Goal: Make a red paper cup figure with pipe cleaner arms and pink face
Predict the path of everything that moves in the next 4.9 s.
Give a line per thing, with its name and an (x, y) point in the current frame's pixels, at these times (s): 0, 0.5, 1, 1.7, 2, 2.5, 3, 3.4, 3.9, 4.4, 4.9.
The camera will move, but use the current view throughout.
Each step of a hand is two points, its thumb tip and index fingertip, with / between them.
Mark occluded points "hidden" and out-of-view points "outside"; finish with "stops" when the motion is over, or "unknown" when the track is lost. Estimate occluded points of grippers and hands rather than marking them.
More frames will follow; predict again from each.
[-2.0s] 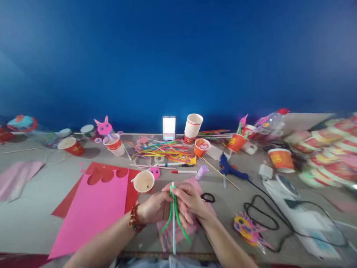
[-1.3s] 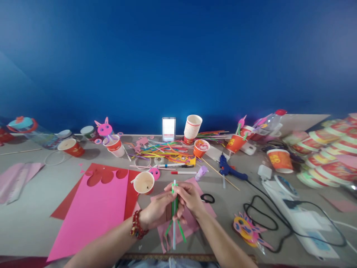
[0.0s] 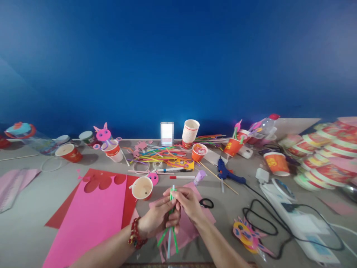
green pipe cleaners and white straw bundle: (171, 214) (167, 208) (171, 214) (159, 204) (164, 206) (163, 206) (163, 202) (160, 198) (164, 207) (162, 205) (158, 205)
clear tape roll: (158, 166) (158, 166) (165, 175) (179, 191) (180, 202) (179, 200) (180, 196) (178, 194) (179, 194) (177, 193) (175, 192)
left hand: (177, 199)/(179, 209) (170, 192)/(171, 202) (173, 204)/(177, 213) (160, 192)/(165, 199) (167, 195)/(175, 195) (162, 193)/(168, 202) (165, 204)/(171, 200) (163, 198)/(171, 197) (166, 210)/(173, 198) (163, 208)/(170, 196) (161, 206)/(167, 198)
right hand: (171, 190)/(167, 199) (174, 179)/(165, 181) (152, 165)/(153, 161) (182, 182)/(184, 193) (182, 189)/(187, 204) (187, 209)/(180, 202) (182, 206)/(180, 202) (178, 204)/(181, 201) (177, 203)/(181, 205) (175, 201)/(179, 203) (172, 201)/(178, 203)

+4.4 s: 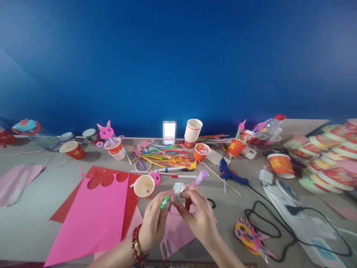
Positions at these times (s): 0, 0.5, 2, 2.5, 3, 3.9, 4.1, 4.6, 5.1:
green pipe cleaners and white straw bundle: (164, 203) (160, 204) (161, 206) (163, 210) (169, 212) (169, 214) (169, 213) (169, 215) (169, 212)
clear tape roll: (179, 192) (177, 192) (190, 199) hidden hidden hidden hidden hidden (183, 195)
left hand: (165, 207)/(171, 195) (163, 204)/(169, 197) (173, 198)/(170, 204) (171, 193)/(170, 198) (175, 198)/(178, 207) (178, 199)/(177, 211) stops
right hand: (176, 200)/(181, 203) (174, 200)/(179, 203) (178, 207)/(178, 203) (191, 201)/(191, 209) (178, 196)/(181, 201) (177, 192)/(182, 196) (177, 192)/(182, 196) (176, 195)/(180, 195) (174, 197)/(177, 194)

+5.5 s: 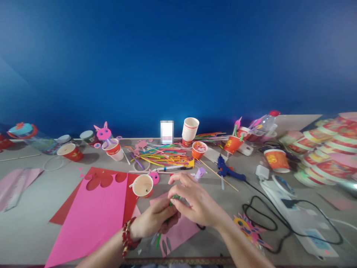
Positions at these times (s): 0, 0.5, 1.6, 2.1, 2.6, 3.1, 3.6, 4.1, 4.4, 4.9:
green pipe cleaners and white straw bundle: (168, 212) (167, 213) (169, 220) (168, 231) (170, 221) (170, 219) (168, 224) (169, 219) (166, 217) (166, 214)
clear tape roll: (183, 193) (185, 196) (173, 194) (171, 201) (170, 195) (169, 193) (170, 192) (168, 195) (171, 203) (186, 206)
left hand: (179, 202)/(175, 216) (177, 205)/(173, 219) (177, 210)/(178, 228) (179, 220)/(177, 242) (181, 209)/(183, 230) (182, 206)/(180, 226) (181, 203)/(185, 220) (180, 203)/(173, 224) (176, 198)/(174, 215) (174, 198)/(178, 213)
right hand: (176, 197)/(172, 200) (176, 204)/(177, 197) (181, 204)/(179, 200) (181, 211)/(174, 205) (184, 205)/(176, 197) (180, 201)/(183, 204) (177, 198)/(178, 196) (172, 206)/(166, 192) (178, 216)/(171, 195) (194, 215)/(193, 203)

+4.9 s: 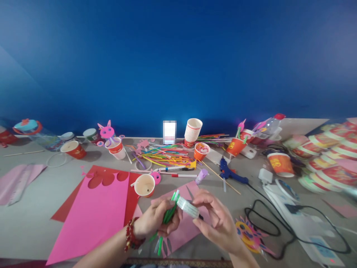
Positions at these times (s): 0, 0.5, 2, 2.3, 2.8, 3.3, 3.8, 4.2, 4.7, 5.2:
green pipe cleaners and white straw bundle: (168, 215) (170, 215) (169, 216) (170, 216) (167, 213) (166, 212) (168, 213) (173, 217) (173, 218) (175, 220)
clear tape roll: (188, 207) (192, 208) (189, 201) (188, 202) (181, 199) (179, 195) (180, 192) (183, 194) stops
black-handled scissors: (199, 209) (199, 209) (199, 209) (199, 209) (199, 208) (202, 209) (189, 229) (184, 220) (182, 216) (182, 214)
left hand: (176, 199)/(179, 215) (179, 202)/(180, 216) (175, 196)/(173, 199) (176, 197)/(177, 200) (173, 191)/(172, 195) (170, 191)/(170, 192) (168, 190)/(174, 183) (171, 191)/(176, 184) (172, 192)/(177, 185) (174, 194)/(179, 187)
right hand: (196, 217)/(195, 204) (197, 215)/(196, 206) (192, 205)/(190, 202) (193, 208)/(190, 201) (206, 213)/(206, 205) (206, 214)/(206, 217) (188, 235)/(196, 239) (185, 228)/(189, 235) (183, 222)/(185, 229) (181, 222)/(183, 225)

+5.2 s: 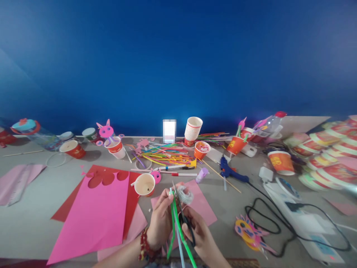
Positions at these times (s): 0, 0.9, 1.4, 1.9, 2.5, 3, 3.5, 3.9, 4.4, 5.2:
green pipe cleaners and white straw bundle: (175, 220) (171, 222) (179, 228) (181, 228) (184, 230) (186, 231) (175, 221) (177, 219) (179, 218) (178, 210)
clear tape roll: (185, 195) (180, 192) (185, 196) (184, 193) (182, 192) (184, 193) (205, 195) (218, 193) stops
black-handled scissors: (182, 215) (206, 214) (208, 223) stops
left hand: (175, 194)/(179, 186) (171, 203)/(174, 200) (179, 219)/(185, 222) (183, 227)/(191, 228) unknown
right hand: (181, 222)/(184, 225) (219, 223)/(214, 213) (197, 210)/(194, 201) (188, 197)/(188, 198) (187, 195)/(186, 196) (187, 196)/(187, 197) (206, 204)/(207, 202) (203, 202)/(200, 200) (186, 206)/(185, 213) (174, 191)/(183, 198)

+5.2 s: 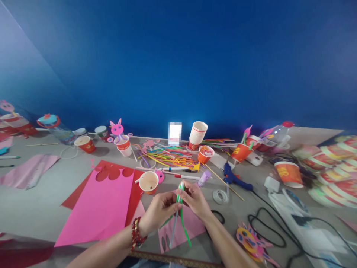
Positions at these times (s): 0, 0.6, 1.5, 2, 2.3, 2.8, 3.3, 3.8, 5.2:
green pipe cleaners and white straw bundle: (179, 208) (182, 205) (203, 189) (184, 200) (184, 200) (182, 200) (185, 202) (196, 201) (192, 208)
red paper cup with holes: (148, 182) (148, 182) (156, 187) (173, 198) stops
left hand: (184, 204)/(176, 210) (185, 210)/(185, 211) (156, 197)/(154, 171) (175, 210)/(174, 183) (176, 212)/(175, 184) (175, 210)/(175, 183) (175, 211)/(176, 186) (175, 212)/(173, 182) (177, 211)/(176, 184)
right hand: (177, 189)/(184, 197) (179, 190)/(183, 197) (212, 184)/(207, 185) (185, 201)/(182, 200) (185, 201)/(182, 201) (184, 202)/(179, 200) (177, 200)/(174, 201) (184, 198)/(180, 196) (177, 202)/(171, 203)

